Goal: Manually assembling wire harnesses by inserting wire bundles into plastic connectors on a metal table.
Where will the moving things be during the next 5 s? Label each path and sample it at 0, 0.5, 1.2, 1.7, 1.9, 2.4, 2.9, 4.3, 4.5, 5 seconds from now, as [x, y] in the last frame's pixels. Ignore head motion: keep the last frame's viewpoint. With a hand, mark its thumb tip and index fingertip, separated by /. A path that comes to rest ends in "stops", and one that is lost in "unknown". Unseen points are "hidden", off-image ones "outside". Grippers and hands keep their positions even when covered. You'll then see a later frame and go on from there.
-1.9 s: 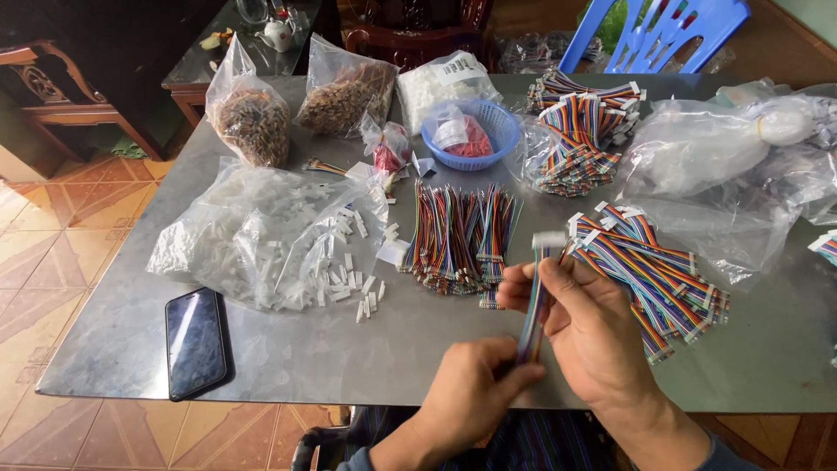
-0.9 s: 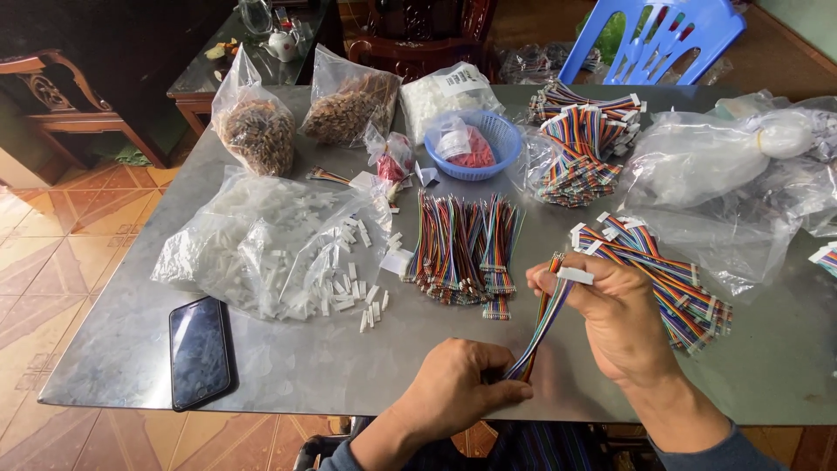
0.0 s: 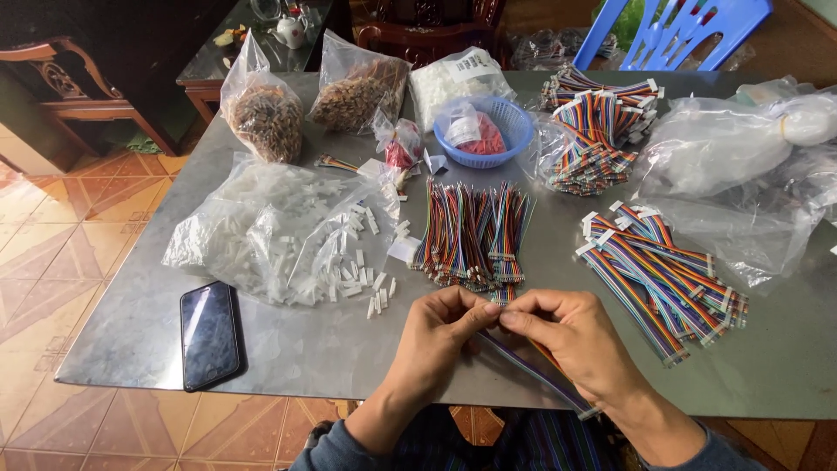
rainbow ribbon cable with white connector: [539, 366] [546, 364] [541, 370] [548, 372] [552, 374] [550, 370] [530, 341] [519, 338] [503, 330] [520, 321]
left hand: [498, 305]/[488, 320] [486, 313]/[492, 299] [480, 304]/[489, 299] [482, 306]/[491, 299] [487, 308]/[492, 300] [487, 311]/[494, 299] [489, 310]/[493, 299] [490, 306]/[494, 314] [492, 307]/[496, 316] [487, 301]/[485, 317]
right hand: [501, 317]/[497, 325] [515, 304]/[509, 312] [506, 313]/[504, 323] [506, 312]/[504, 324] [508, 311]/[509, 326] [507, 313]/[507, 328] [508, 311]/[507, 326] [504, 313]/[501, 326] [502, 313]/[502, 326] [500, 323]/[498, 328]

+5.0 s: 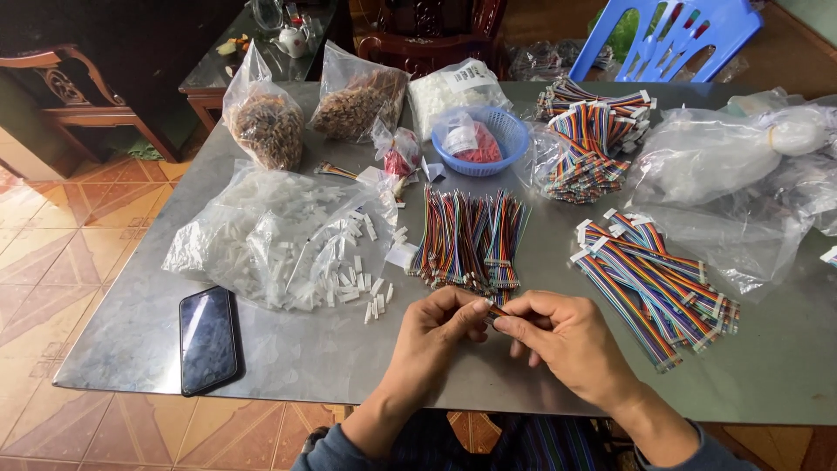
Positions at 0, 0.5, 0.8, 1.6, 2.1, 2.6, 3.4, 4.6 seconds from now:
rainbow ribbon cable with white connector: [517, 323] [570, 321] hidden hidden [622, 303] stops
rainbow ribbon cable: hidden hidden hidden [523, 229] [501, 250] [513, 260] [524, 281] [525, 377]
left hand: [484, 304]/[483, 319] [467, 283]/[474, 297] [469, 283]/[480, 293] [479, 290]/[483, 298] [492, 313]/[485, 323] [493, 317]/[490, 329] [508, 344]/[499, 350] [484, 321]/[476, 329]
right hand: [497, 326]/[495, 330] [536, 291]/[537, 306] [543, 260]/[547, 250] [514, 271]/[514, 278] [492, 309]/[496, 318] [489, 314]/[487, 308] [502, 303]/[530, 310] [479, 333]/[503, 350]

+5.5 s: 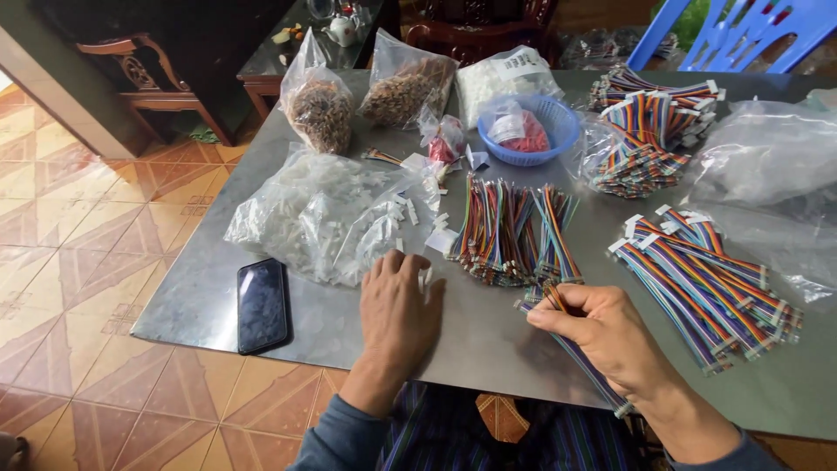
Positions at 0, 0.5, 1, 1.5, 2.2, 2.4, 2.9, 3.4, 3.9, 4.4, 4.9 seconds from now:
rainbow ribbon cable: [575, 356] [589, 351] [574, 336] [557, 326] [564, 330] [570, 340] [561, 328] [560, 325] [562, 325] [559, 322] [552, 321]
small white plastic connector: hidden hidden [501, 295] [510, 301] [517, 304] [519, 305] [522, 308] [521, 308] [515, 306] [511, 307] [515, 298]
left hand: [441, 279]/[426, 264] [490, 288]/[493, 293] [503, 292]/[504, 289] [505, 294]/[520, 281] [509, 305]/[522, 286] [507, 311]/[523, 288] [506, 316]/[523, 298] [511, 312]/[525, 298] [508, 307]/[520, 294] [503, 310]/[518, 296] [512, 298]/[518, 311]
right hand: [531, 315]/[536, 325] [540, 307]/[554, 325] [535, 309]/[535, 321] [523, 313]/[528, 331] [527, 316]/[548, 341] [530, 318]/[547, 340] [530, 318]/[554, 341] [529, 314]/[544, 337] [524, 318]/[526, 326] [522, 319]/[519, 327] [522, 313]/[535, 335]

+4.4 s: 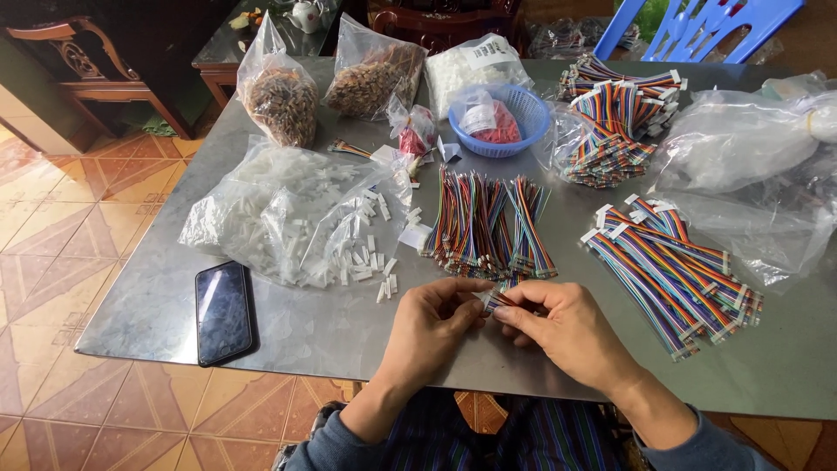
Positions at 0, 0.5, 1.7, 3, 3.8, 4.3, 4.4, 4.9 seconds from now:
rainbow ribbon cable: [532, 314] [526, 313] [554, 306] [531, 312] [538, 359] stops
small white plastic connector: [485, 301] [488, 291] [552, 239] [506, 248] [492, 277] [484, 295] stops
left hand: [477, 304]/[492, 289] [485, 292]/[492, 304] [559, 377]/[541, 348] [537, 363]/[531, 327] [497, 298]/[489, 311] [481, 296]/[487, 286] stops
right hand: [496, 313]/[493, 320] [496, 306]/[509, 328] [552, 261]/[546, 262] [540, 275]/[543, 281] [502, 308]/[499, 312] [511, 300]/[508, 308] [508, 303]/[505, 315] [505, 305]/[502, 312]

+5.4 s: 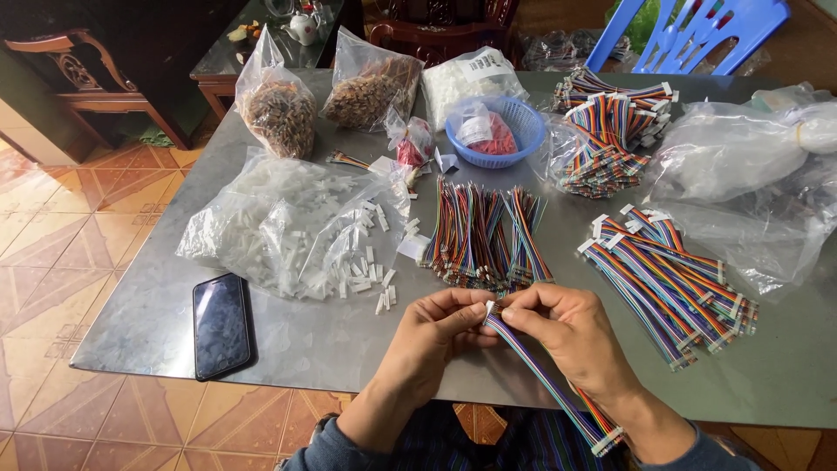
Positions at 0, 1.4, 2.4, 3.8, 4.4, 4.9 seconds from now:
rainbow ribbon cable: [551, 374] [517, 337] [533, 350] [629, 293] stops
rainbow ribbon cable: hidden hidden hidden [510, 258] [506, 263] [530, 285]
small white plastic connector: [489, 307] [496, 311] [480, 301] [571, 236] stops
left hand: [486, 308]/[493, 300] [494, 318]/[496, 306] [473, 294]/[475, 316] [504, 321]/[498, 328] [500, 320]/[493, 333] [511, 347]/[508, 358]
right hand: [505, 311]/[503, 323] [501, 316]/[501, 333] [493, 322]/[507, 341] [501, 315]/[505, 319] [497, 315]/[494, 300] [508, 309]/[518, 315]

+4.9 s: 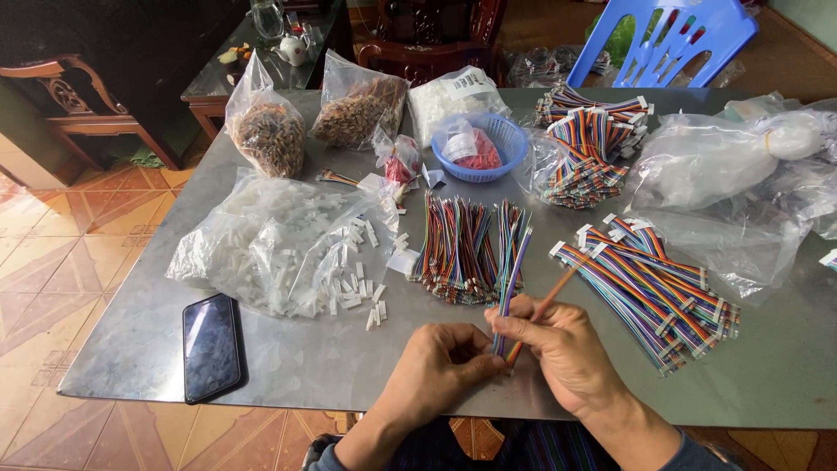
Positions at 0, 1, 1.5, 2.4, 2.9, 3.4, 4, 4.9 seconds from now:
rainbow ribbon cable: [518, 298] [522, 386] [531, 391] [522, 373] [552, 358] [553, 361] [548, 362] [529, 346]
small white plastic connector: hidden hidden hidden hidden hidden [408, 316] [487, 323] [472, 313]
left hand: [501, 360]/[498, 372] [490, 333]/[479, 341] [490, 339]/[481, 347] [475, 320]/[465, 337] [386, 309]/[372, 305] [430, 313]/[424, 312] [487, 335]/[478, 334] [469, 313]/[476, 302]
right hand: [497, 323]/[508, 329] [484, 348]/[492, 361] [480, 355]/[502, 368] [479, 334]/[480, 347] [508, 315]/[515, 326] [502, 325]/[518, 339] [501, 325]/[509, 337] [494, 331]/[513, 351]

